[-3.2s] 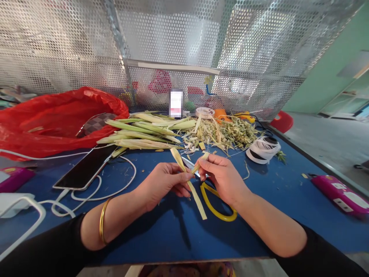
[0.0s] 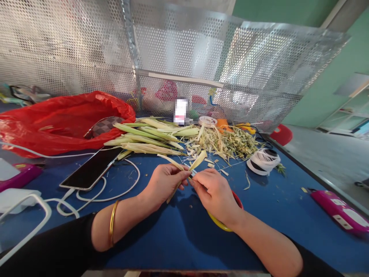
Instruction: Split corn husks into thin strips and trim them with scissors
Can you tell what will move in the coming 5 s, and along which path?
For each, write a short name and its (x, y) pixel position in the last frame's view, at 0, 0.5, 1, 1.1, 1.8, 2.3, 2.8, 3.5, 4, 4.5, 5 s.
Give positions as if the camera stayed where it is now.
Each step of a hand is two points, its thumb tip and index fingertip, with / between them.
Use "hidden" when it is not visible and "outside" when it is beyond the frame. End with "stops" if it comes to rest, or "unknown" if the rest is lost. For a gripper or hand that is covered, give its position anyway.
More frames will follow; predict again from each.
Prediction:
pale knotted corn husk strips: (189, 172) (199, 204) (192, 176) (192, 176) (189, 172) (194, 175) (186, 168) (190, 173) (194, 173) (189, 170) (188, 169)
left hand: (194, 171)/(191, 174) (203, 194)/(199, 206) (195, 178)/(196, 186) (194, 180)/(197, 183) (195, 174)/(194, 172) (197, 179)/(200, 175) (191, 167)/(188, 167) (201, 176)/(198, 179) (200, 177)/(199, 181) (194, 172)/(193, 176) (191, 170)/(190, 173)
right hand: (194, 180)/(197, 193) (194, 178)/(196, 178) (200, 179)/(197, 182) (198, 179)/(194, 183) (189, 189)/(184, 191) (195, 172)/(199, 181) (200, 177)/(189, 174) (198, 175)/(193, 179) (197, 173)/(202, 180) (198, 173)/(196, 175) (200, 173)/(202, 171)

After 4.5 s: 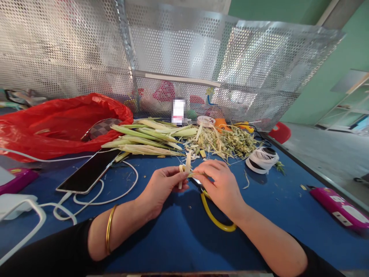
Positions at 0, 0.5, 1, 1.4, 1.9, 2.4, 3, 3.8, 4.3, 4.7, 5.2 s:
pale knotted corn husk strips: (187, 171) (186, 170) (186, 171) (184, 169) (185, 168) (189, 171) (191, 175) (192, 180) (192, 182) (192, 182) (192, 186)
left hand: (192, 173)/(191, 177) (189, 171)/(188, 174) (190, 172)/(189, 174) (189, 172)/(188, 171) (188, 168)/(181, 168) (191, 174)/(183, 173) (194, 178)/(187, 176) (190, 181)/(188, 175) (190, 185)/(189, 174) (189, 187)/(192, 174) (186, 188)/(191, 174)
right hand: (196, 173)/(194, 176) (198, 173)/(200, 171) (194, 176)/(197, 180) (192, 184)/(193, 190) (202, 171)/(196, 164) (200, 177)/(193, 175) (198, 178)/(198, 167) (196, 179)/(195, 171) (195, 183)/(193, 182) (196, 181)/(194, 183) (193, 181)/(193, 187)

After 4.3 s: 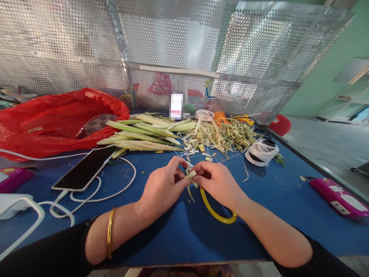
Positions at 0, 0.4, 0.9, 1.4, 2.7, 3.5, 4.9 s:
left hand: (188, 180)/(188, 169) (187, 182)/(190, 169) (184, 182)/(190, 168) (187, 180)/(188, 174) (189, 184)/(193, 173) (186, 182)/(190, 179) (191, 183)/(195, 182)
right hand: (193, 177)/(191, 177) (194, 176)/(193, 178) (192, 176)/(192, 182) (193, 178)/(194, 174) (195, 177)/(194, 166) (194, 173)/(194, 175) (189, 180)/(190, 178)

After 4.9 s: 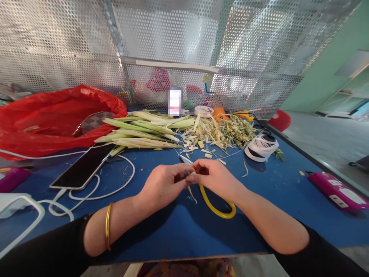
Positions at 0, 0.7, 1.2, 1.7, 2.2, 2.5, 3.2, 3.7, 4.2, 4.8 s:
pale knotted corn husk strips: (190, 177) (195, 182) (198, 184) (195, 183) (189, 177) (186, 168) (182, 164) (178, 161) (181, 164) (180, 164)
left hand: (190, 180)/(194, 178) (194, 188)/(190, 192) (203, 192)/(196, 200) (205, 191)/(198, 202) (198, 177)/(192, 188) (187, 168)/(190, 174) (191, 165)/(187, 176) (185, 161)/(186, 168) (190, 168)/(190, 171) (187, 162)/(185, 165)
right hand: (188, 177)/(189, 175) (192, 168)/(194, 172) (193, 165)/(195, 171) (192, 164)/(193, 171) (190, 165)/(194, 172) (197, 155)/(194, 161) (195, 162)/(195, 168) (184, 183)/(176, 178) (187, 178)/(183, 182) (186, 195)/(177, 196)

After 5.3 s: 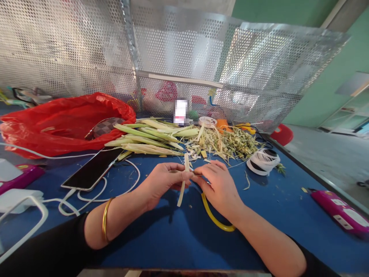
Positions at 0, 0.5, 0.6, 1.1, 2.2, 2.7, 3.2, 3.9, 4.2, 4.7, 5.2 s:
pale knotted corn husk strips: (187, 174) (186, 175) (190, 182) (195, 192) (189, 172) (186, 165) (180, 165) (183, 176) (185, 180) (186, 181) (180, 166)
left hand: (194, 171)/(192, 175) (196, 178)/(192, 179) (199, 178)/(194, 185) (205, 191)/(201, 195) (194, 175)/(189, 171) (189, 166)/(186, 160) (182, 166)/(183, 169) (190, 171)/(188, 179) (191, 177)/(191, 184) (192, 178)/(191, 185) (183, 165)/(185, 166)
right hand: (196, 176)/(195, 177) (198, 172)/(198, 183) (198, 171)/(196, 180) (199, 172)/(200, 180) (189, 188)/(195, 201) (193, 170)/(193, 173) (184, 173)/(185, 184) (185, 166)/(187, 172) (187, 168)/(189, 174) (188, 165)/(190, 172) (184, 177)/(189, 185)

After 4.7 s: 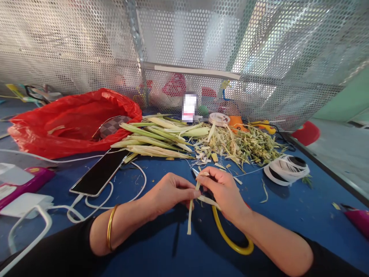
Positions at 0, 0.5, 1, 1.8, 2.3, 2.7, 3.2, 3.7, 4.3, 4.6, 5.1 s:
pale knotted corn husk strips: (196, 194) (190, 175) (188, 177) (192, 183) (197, 192) (196, 190) (189, 175) (186, 170) (195, 184) (189, 171) (191, 165)
left hand: (204, 192)/(202, 198) (193, 176)/(194, 176) (193, 177)/(195, 178) (196, 183)/(196, 187) (199, 192)/(200, 198) (199, 189)/(195, 197) (195, 177)/(193, 176) (187, 166)/(188, 174) (201, 183)/(197, 187) (190, 169)/(192, 173) (186, 171)/(191, 163)
right hand: (198, 175)/(200, 182) (193, 188)/(200, 198) (196, 190)/(194, 192) (201, 179)/(204, 189) (199, 181)/(203, 189) (201, 176)/(201, 181) (199, 183)/(200, 192) (202, 179)/(201, 181) (201, 174)/(201, 182) (209, 165)/(206, 166) (198, 175)/(199, 184)

